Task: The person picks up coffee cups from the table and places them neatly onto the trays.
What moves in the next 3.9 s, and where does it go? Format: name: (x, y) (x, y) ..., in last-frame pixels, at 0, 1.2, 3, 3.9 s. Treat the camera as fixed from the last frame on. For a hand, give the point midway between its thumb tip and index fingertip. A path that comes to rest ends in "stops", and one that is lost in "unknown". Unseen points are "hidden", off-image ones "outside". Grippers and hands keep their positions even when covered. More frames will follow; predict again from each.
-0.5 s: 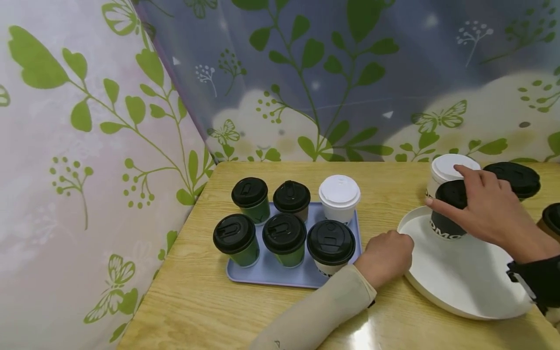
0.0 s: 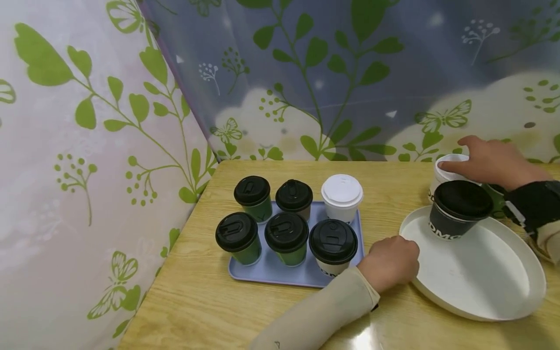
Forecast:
white cup with white lid: (451, 174) (447, 150) (447, 212) (424, 222)
left hand: (403, 258) (408, 270) (404, 269) (406, 265)
right hand: (443, 155) (439, 138) (432, 200) (414, 208)

